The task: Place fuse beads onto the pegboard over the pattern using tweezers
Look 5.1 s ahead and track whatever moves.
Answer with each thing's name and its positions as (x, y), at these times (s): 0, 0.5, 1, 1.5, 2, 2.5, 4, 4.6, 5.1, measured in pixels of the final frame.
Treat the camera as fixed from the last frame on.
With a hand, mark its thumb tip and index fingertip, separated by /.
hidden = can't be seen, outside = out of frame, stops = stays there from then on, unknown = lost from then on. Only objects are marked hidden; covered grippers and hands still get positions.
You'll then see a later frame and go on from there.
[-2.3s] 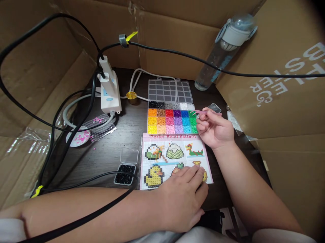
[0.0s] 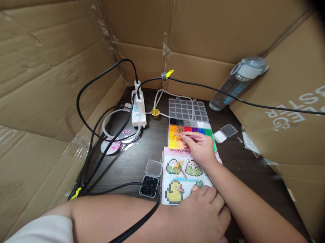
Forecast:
pink tweezers: (189, 135) (188, 135) (190, 134) (191, 134) (196, 156) (196, 157) (194, 158) (220, 139) (219, 135)
right hand: (182, 136)/(181, 134) (181, 135)/(181, 134) (182, 134)/(181, 133) (183, 134)/(183, 133) (188, 157)/(187, 156) (188, 160)/(187, 159) (188, 160)/(187, 159) (221, 137)/(219, 139) (228, 134)/(224, 134)

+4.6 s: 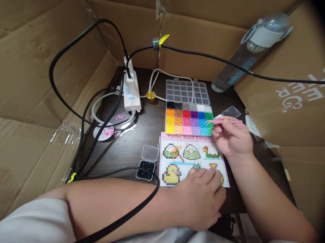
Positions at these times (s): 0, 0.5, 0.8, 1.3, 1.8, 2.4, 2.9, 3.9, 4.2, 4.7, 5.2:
pink tweezers: (219, 122) (219, 118) (219, 117) (220, 118) (219, 117) (220, 116) (236, 126) (220, 139) stops
right hand: (221, 120)/(219, 121) (229, 116)/(225, 116) (226, 117)/(224, 117) (228, 115)/(227, 117) (227, 117)/(225, 116) (228, 116)/(226, 116) (232, 127)/(226, 129) (219, 139)/(217, 140) stops

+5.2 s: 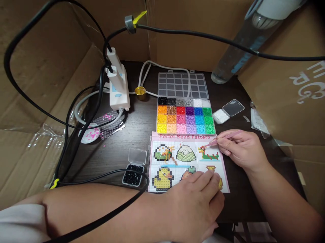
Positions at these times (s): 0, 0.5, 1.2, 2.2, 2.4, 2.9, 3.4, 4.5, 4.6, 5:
pink tweezers: (220, 140) (218, 140) (220, 139) (220, 139) (220, 139) (220, 139) (220, 139) (198, 135) (189, 138) (185, 141)
right hand: (216, 140)/(212, 141) (216, 139)/(214, 141) (216, 138)/(214, 141) (216, 138)/(213, 142) (216, 139)/(212, 141) (216, 138)/(213, 141) (216, 139)/(213, 141) (193, 135)/(187, 134) (184, 139)/(180, 142) (180, 141)/(177, 146)

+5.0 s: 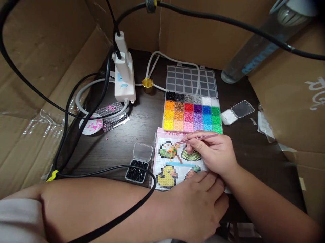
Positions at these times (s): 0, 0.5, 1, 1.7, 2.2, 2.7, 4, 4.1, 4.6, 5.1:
pink tweezers: (195, 138) (237, 118) (235, 117) (207, 135) (209, 133) (230, 123) (227, 123) (227, 123) (213, 130) (229, 124)
right hand: (189, 139)/(186, 143) (245, 111)/(238, 114) (240, 112)/(237, 113) (196, 136)/(195, 135) (195, 132)/(200, 133) (219, 120)/(225, 118) (217, 121)/(223, 118) (217, 121)/(222, 118) (203, 127)/(205, 125) (217, 123)/(220, 120)

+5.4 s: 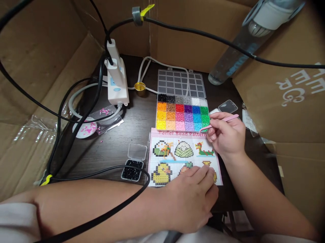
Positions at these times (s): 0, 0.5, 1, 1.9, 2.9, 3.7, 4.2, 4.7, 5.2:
pink tweezers: (219, 122) (219, 123) (219, 123) (217, 123) (215, 123) (214, 124) (189, 135) (185, 137) (184, 138)
right hand: (210, 122)/(213, 117) (210, 122)/(213, 117) (210, 122)/(212, 118) (207, 121)/(211, 118) (205, 121)/(208, 118) (205, 122)/(207, 119) (179, 133)/(179, 135) (175, 135)/(174, 135) (173, 136)/(174, 135)

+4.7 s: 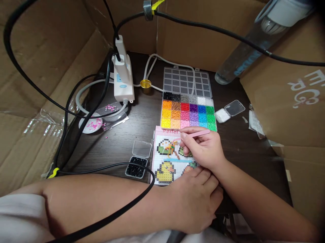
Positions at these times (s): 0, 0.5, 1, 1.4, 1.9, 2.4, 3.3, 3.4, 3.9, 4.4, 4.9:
pink tweezers: (191, 136) (190, 136) (189, 138) (189, 140) (189, 139) (188, 139) (188, 137) (191, 137) (189, 137) (245, 110) (244, 116)
left hand: (220, 214)/(221, 186) (220, 215)/(221, 187) (220, 215)/(220, 189) (219, 216)/(220, 190) (219, 217)/(220, 189) (219, 216)/(220, 188) (219, 217)/(220, 188) (220, 218)/(220, 187) (220, 217)/(221, 187) (214, 212)/(214, 183) (214, 211)/(215, 182)
right hand: (180, 133)/(179, 133) (179, 134)/(179, 134) (179, 137)/(177, 134) (180, 139)/(175, 137) (181, 137)/(177, 136) (180, 138)/(177, 136) (178, 137)/(176, 135) (180, 136)/(177, 135) (179, 137)/(177, 135) (233, 108)/(231, 107) (230, 114)/(228, 114)

